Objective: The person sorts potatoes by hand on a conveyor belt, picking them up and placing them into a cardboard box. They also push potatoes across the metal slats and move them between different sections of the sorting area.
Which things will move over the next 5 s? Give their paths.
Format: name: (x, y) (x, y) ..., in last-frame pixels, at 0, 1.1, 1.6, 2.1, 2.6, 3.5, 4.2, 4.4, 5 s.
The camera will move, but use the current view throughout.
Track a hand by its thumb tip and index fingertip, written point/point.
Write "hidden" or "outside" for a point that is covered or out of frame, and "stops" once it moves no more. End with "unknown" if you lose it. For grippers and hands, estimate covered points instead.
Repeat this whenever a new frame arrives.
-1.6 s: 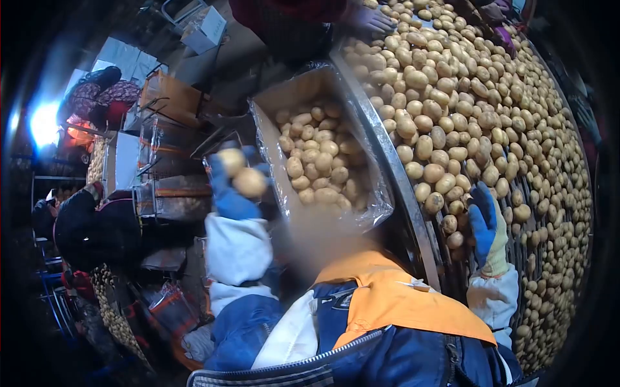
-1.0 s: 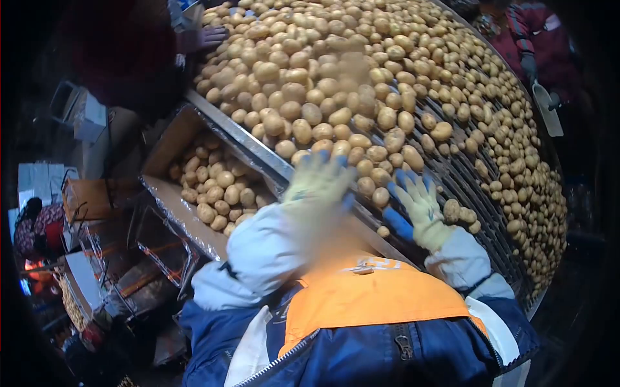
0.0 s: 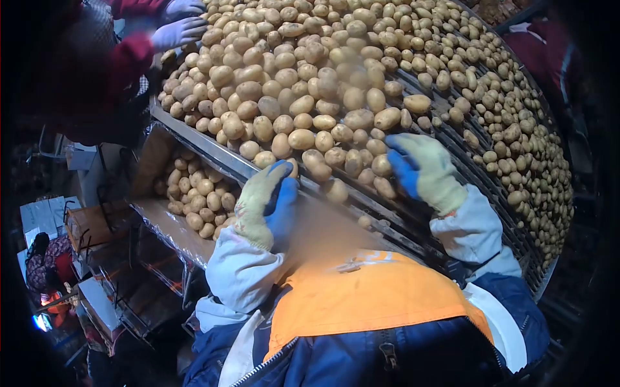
handful of small potatoes: hidden hidden hidden (375, 206) (374, 214) (341, 204) (351, 196) (357, 196) hidden
left hand: (291, 184)/(288, 165) (355, 242)/(368, 224) (383, 240)/(388, 198) (378, 180)/(382, 174) (387, 172)/(400, 183) (338, 174)/(357, 173) (343, 167)/(362, 165) (344, 172)/(358, 169) (343, 183)/(350, 173)
right hand: (393, 165)/(392, 142) (389, 190)/(381, 182) (457, 167)/(453, 153) (439, 185)/(431, 177) (441, 261)/(450, 261) (385, 141)/(380, 130) (376, 170)/(377, 150) (384, 126)/(384, 106) (439, 137)/(440, 118)

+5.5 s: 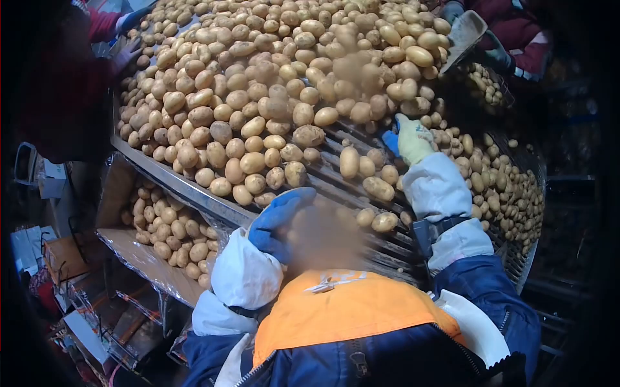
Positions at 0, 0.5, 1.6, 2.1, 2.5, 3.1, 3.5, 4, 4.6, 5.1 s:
handful of small potatoes: hidden hidden (332, 201) (315, 188) (295, 192) (129, 283) hidden hidden hidden hidden
left hand: (286, 203)/(297, 195) (297, 220)/(301, 190) (313, 167)/(340, 173) (289, 156)/(323, 156) (254, 167)/(290, 156) (110, 291)/(110, 277) (85, 252)/(87, 245) (255, 203)/(245, 178) (296, 182)/(285, 161) (352, 166)/(349, 151)
right hand: (385, 136)/(396, 125) (381, 130)/(388, 115) (361, 156)/(365, 137) (364, 142)/(366, 132) (313, 175)/(317, 158) (263, 185)/(259, 170) (296, 168)/(294, 148) (302, 220)/(292, 192) (365, 177)/(370, 145) (388, 133)/(384, 111)

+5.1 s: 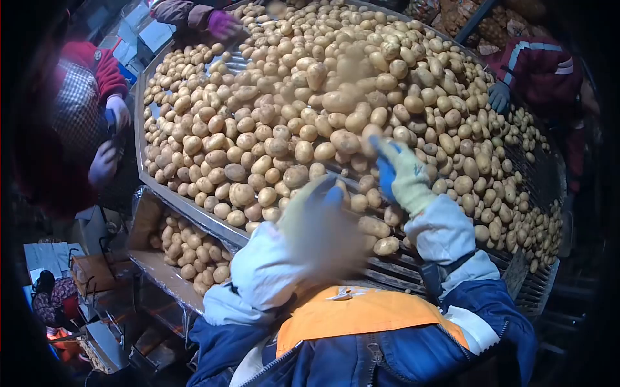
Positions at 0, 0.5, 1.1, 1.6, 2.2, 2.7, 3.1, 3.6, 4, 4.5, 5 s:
handful of long potatoes: hidden (329, 210) hidden hidden (275, 217) (169, 313) (154, 316) hidden hidden hidden hidden
left hand: (340, 198)/(340, 183) (313, 186)/(335, 195) (336, 180)/(340, 159) (341, 167)/(338, 158) (239, 218)/(255, 219) (154, 330)/(157, 312) (157, 326)/(158, 321) (264, 257)/(251, 232) (266, 184)/(253, 160) (267, 186)/(247, 165) (311, 177)/(305, 174)
right hand: (381, 161)/(375, 140) (342, 146)/(339, 122) (390, 121)/(375, 114) (336, 97)/(342, 93) (290, 211)/(276, 197) (161, 312)/(169, 310) (162, 323)/(164, 311) (355, 207)/(364, 174) (318, 210)/(310, 183) (337, 168)/(342, 145) (364, 168)/(373, 142)

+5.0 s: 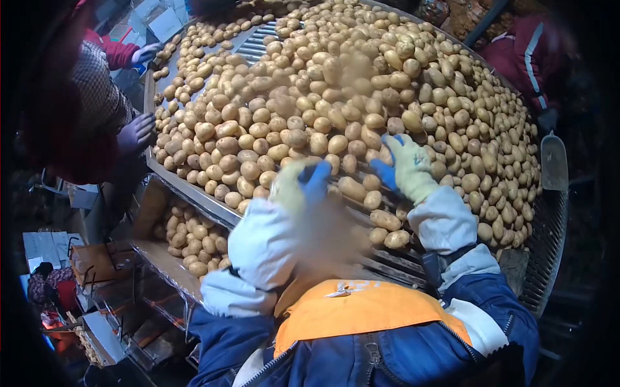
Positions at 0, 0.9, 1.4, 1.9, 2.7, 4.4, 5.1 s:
pair of round potatoes: hidden hidden (297, 181) (188, 253) hidden hidden hidden
pair of yellow potatoes: hidden (415, 118) (399, 143) (214, 239) hidden hidden hidden
left hand: (329, 166)/(322, 163) (330, 160)/(319, 148) (272, 157)/(307, 163) (165, 273)/(175, 254) (304, 216)/(298, 189) (359, 208)/(357, 191) (380, 222)/(387, 204)
right hand: (377, 161)/(387, 137) (406, 128)/(415, 110) (396, 146)/(397, 128) (229, 232)/(205, 213) (353, 210)/(361, 179) (448, 202)/(445, 194) (421, 151)/(417, 131)

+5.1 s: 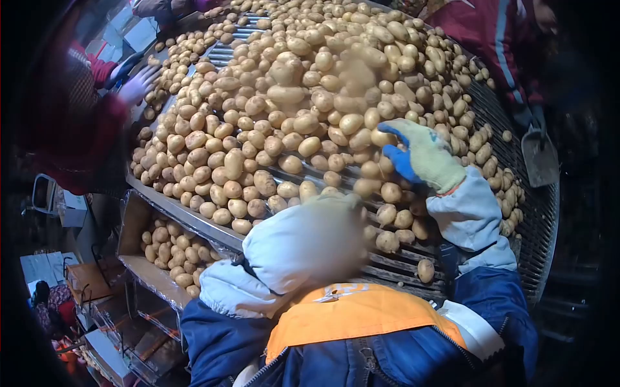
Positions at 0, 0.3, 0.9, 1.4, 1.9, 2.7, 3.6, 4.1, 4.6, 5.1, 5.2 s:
handful of large oval potatoes: hidden hidden hidden (283, 95) (262, 115) (137, 321) hidden hidden hidden hidden hidden
left hand: (353, 223)/(360, 203) (312, 209)/(321, 202) (260, 202)/(261, 191) (246, 85)/(272, 84) (231, 120)/(255, 115) (128, 331)/(135, 321) (242, 203)/(233, 178) (215, 181)/(212, 165) (196, 159)/(223, 144) (210, 164)/(235, 157) (210, 164)/(234, 156)
right hand: (392, 145)/(387, 125) (370, 92)/(364, 78) (341, 68)/(336, 55) (275, 82)/(278, 83) (261, 108)/(255, 92) (133, 324)/(135, 312) (255, 211)/(243, 181) (237, 84)/(237, 65) (232, 124)/(232, 101) (221, 135)/(227, 108) (244, 81)/(256, 63)

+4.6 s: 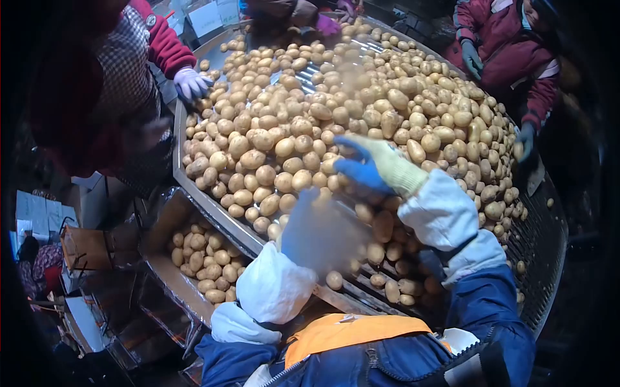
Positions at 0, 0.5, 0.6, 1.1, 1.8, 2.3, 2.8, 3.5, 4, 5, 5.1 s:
handful of large potatoes: hidden hidden hidden (308, 214) (233, 294) (153, 316) hidden hidden hidden hidden hidden
left hand: (302, 197)/(334, 188) (304, 200)/(329, 199) (302, 199)/(327, 197) (294, 201)/(326, 196) (199, 283)/(224, 271) (140, 324)/(141, 317) (315, 261)/(311, 230) (297, 191)/(293, 173) (308, 270)/(313, 257) (212, 266)/(192, 251) (259, 254)/(243, 233)
right hand: (341, 167)/(340, 140) (336, 180)/(341, 150) (366, 129)/(373, 110) (377, 132)/(379, 117) (289, 277)/(282, 250) (301, 260)/(296, 236) (353, 264)/(357, 233) (364, 228)/(362, 203) (337, 235)/(339, 217) (352, 210)/(365, 179) (321, 230)/(331, 199)

